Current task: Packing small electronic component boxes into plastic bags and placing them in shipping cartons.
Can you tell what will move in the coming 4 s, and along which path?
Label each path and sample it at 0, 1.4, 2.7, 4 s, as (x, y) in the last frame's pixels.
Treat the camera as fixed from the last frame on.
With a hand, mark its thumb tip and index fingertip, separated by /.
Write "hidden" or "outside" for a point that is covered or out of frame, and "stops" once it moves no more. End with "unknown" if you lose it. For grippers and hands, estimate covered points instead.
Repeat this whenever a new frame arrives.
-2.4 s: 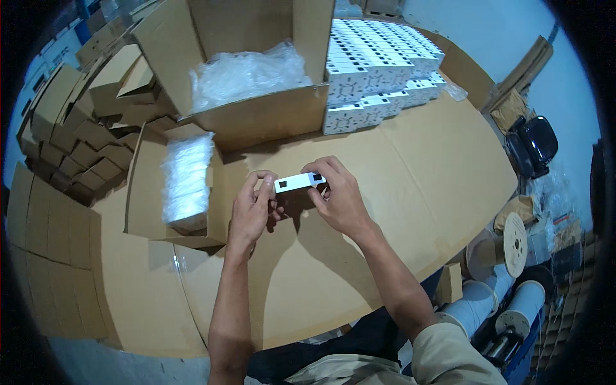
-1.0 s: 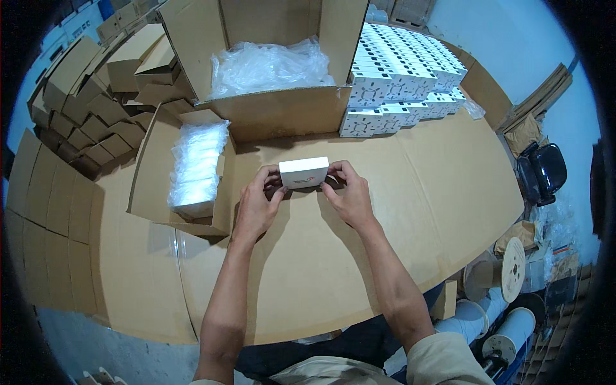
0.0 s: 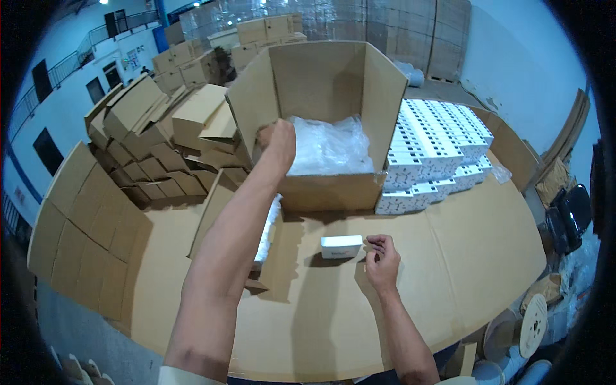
clear plastic bag: hidden (314, 90) (328, 284) (330, 289)
left hand: (283, 139)/(282, 136) (298, 96)/(286, 101) (302, 256)/(307, 262) (304, 257)/(299, 262)
right hand: (373, 251)/(374, 239) (373, 249)/(373, 241) (350, 272)/(350, 272) (349, 263)/(347, 267)

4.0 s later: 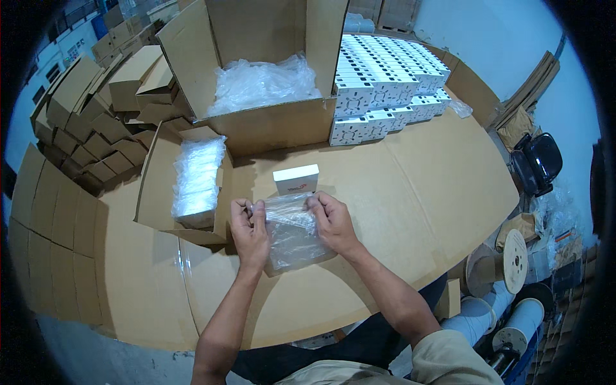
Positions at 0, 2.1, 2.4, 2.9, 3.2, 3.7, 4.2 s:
left hand: (259, 201)/(254, 208) (261, 205)/(270, 210) (278, 211)/(270, 203) (306, 230)/(286, 208) stops
right hand: (308, 200)/(307, 206) (318, 194)/(313, 205) (307, 203)/(311, 204) (333, 187)/(333, 188) (310, 209)/(311, 192) (308, 209)/(308, 200) (300, 220)/(300, 209)

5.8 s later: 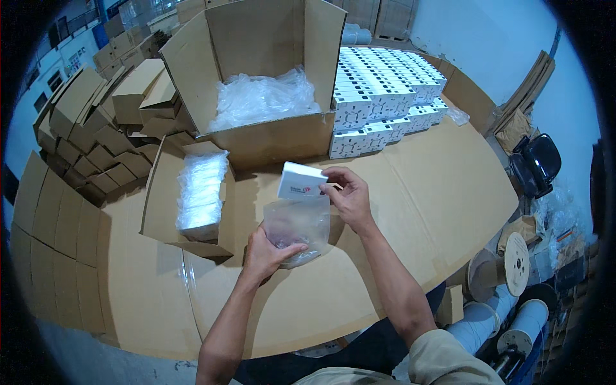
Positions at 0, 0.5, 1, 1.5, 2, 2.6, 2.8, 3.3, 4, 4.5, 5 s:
small white square box with logo: (301, 182) (308, 168) (303, 185) (299, 201) (289, 204) (289, 218) (289, 219) (290, 228) (289, 218) (293, 226) (294, 226)
clear plastic bag: (297, 231) (299, 231) (295, 235) (298, 235) (292, 232) (291, 228) (292, 227) (291, 225) (288, 214) (292, 222) (293, 221)
left hand: (304, 247)/(289, 225) (307, 249)/(292, 225) (302, 245)/(287, 223) (303, 243)/(286, 219) (275, 215)/(278, 217) (272, 213)/(275, 212) (265, 212)/(272, 208) (255, 209)/(265, 197) (285, 219)/(275, 203) (280, 217)/(282, 213) (275, 215)/(267, 220)
right hand: (321, 188)/(322, 174) (333, 180)/(340, 173) (328, 185)/(334, 177) (322, 194)/(327, 185) (313, 196)/(314, 187) (304, 206)/(299, 199) (303, 203)/(297, 196) (310, 194)/(300, 193) (299, 215)/(296, 196) (305, 217)/(302, 211) (304, 209)/(319, 214)

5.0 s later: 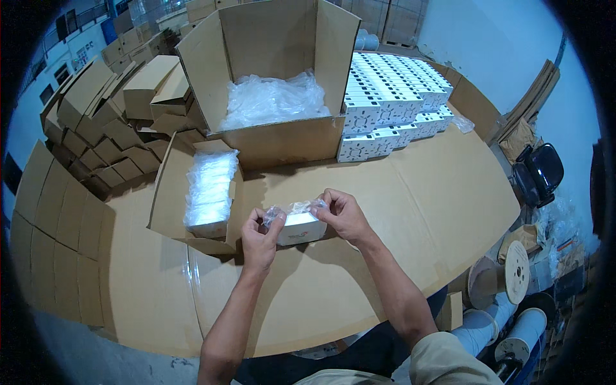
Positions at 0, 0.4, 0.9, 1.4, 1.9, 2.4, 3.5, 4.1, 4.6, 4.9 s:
small white square box with logo: (300, 227) (301, 228) (302, 227) (304, 228) (298, 228) (291, 209) (196, 233) (201, 237) stops
clear plastic bag: (299, 221) (297, 223) (299, 225) (304, 227) (298, 228) (289, 209) (194, 232) (201, 237) stops
left hand: (282, 215)/(274, 220) (283, 214)/(273, 212) (285, 219)/(273, 206) (298, 228)/(295, 213) (298, 231)/(290, 220) (294, 284)/(270, 251) (290, 309)/(274, 279) (291, 306)/(274, 276) (300, 236)/(291, 209) (296, 222)/(292, 198)
right hand: (310, 210)/(325, 216) (317, 229)/(306, 213) (313, 227)/(307, 213) (315, 229)/(309, 215) (314, 227)/(308, 213) (313, 211)/(310, 199) (221, 239)/(209, 229) (239, 248)/(219, 231) (348, 195)/(340, 177) (399, 151)/(396, 133)

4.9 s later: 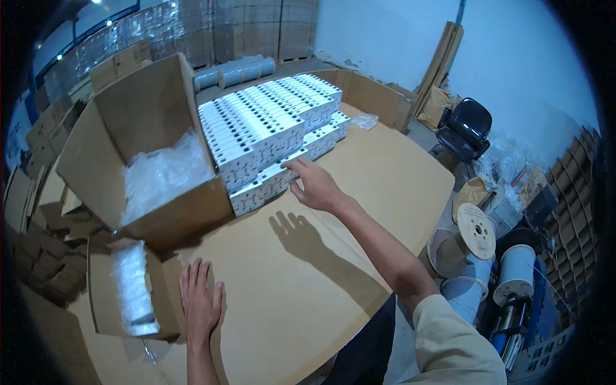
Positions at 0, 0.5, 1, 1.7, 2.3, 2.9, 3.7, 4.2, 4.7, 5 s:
small white square box with logo: (269, 151) (293, 137) (301, 148) (215, 266) (202, 262) (209, 269) (201, 272) stops
right hand: (293, 184)/(284, 167) (304, 142)/(300, 124) (314, 150)/(309, 137) (234, 265)/(223, 253) (228, 266)/(223, 256) (234, 270)/(226, 249) (249, 255)/(242, 244) stops

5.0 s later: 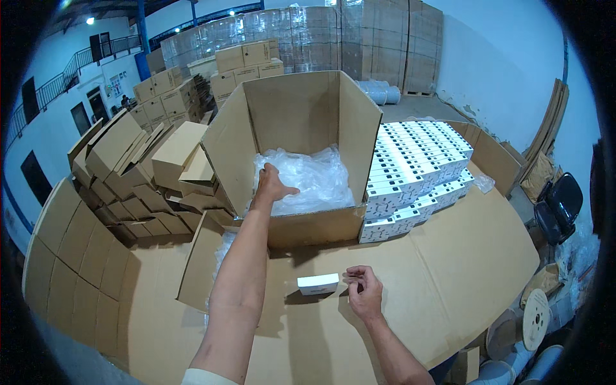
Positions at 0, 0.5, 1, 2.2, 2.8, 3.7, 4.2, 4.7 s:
clear plastic bag: hidden (283, 166) (295, 168) (314, 322) (315, 313) (338, 308) (309, 306) (330, 304)
left hand: (296, 188)/(275, 170) (282, 159)/(275, 156) (287, 168)/(284, 171) (297, 305)/(298, 300) (291, 299)/(297, 305) (296, 308)/(290, 299) (295, 305)/(298, 309) (314, 310)/(309, 314)
right hand: (355, 280)/(352, 272) (355, 280)/(353, 272) (354, 277)/(354, 270) (325, 312)/(326, 304) (326, 329)/(322, 315) (354, 289)/(346, 283) (351, 293)/(345, 290) (357, 283)/(349, 287)

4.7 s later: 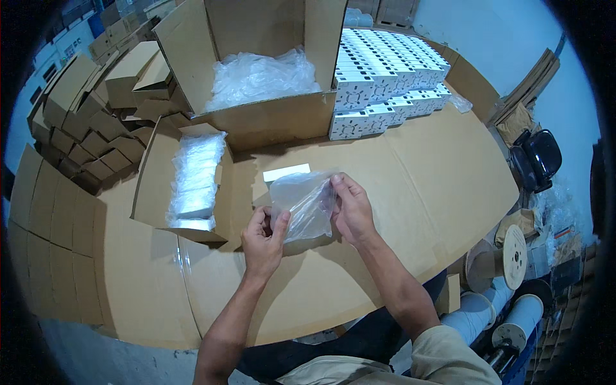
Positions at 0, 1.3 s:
clear plastic bag: (302, 206) (292, 230)
left hand: (285, 213)/(280, 221) (255, 205)/(258, 204)
right hand: (331, 179)/(322, 184) (308, 194)/(299, 195)

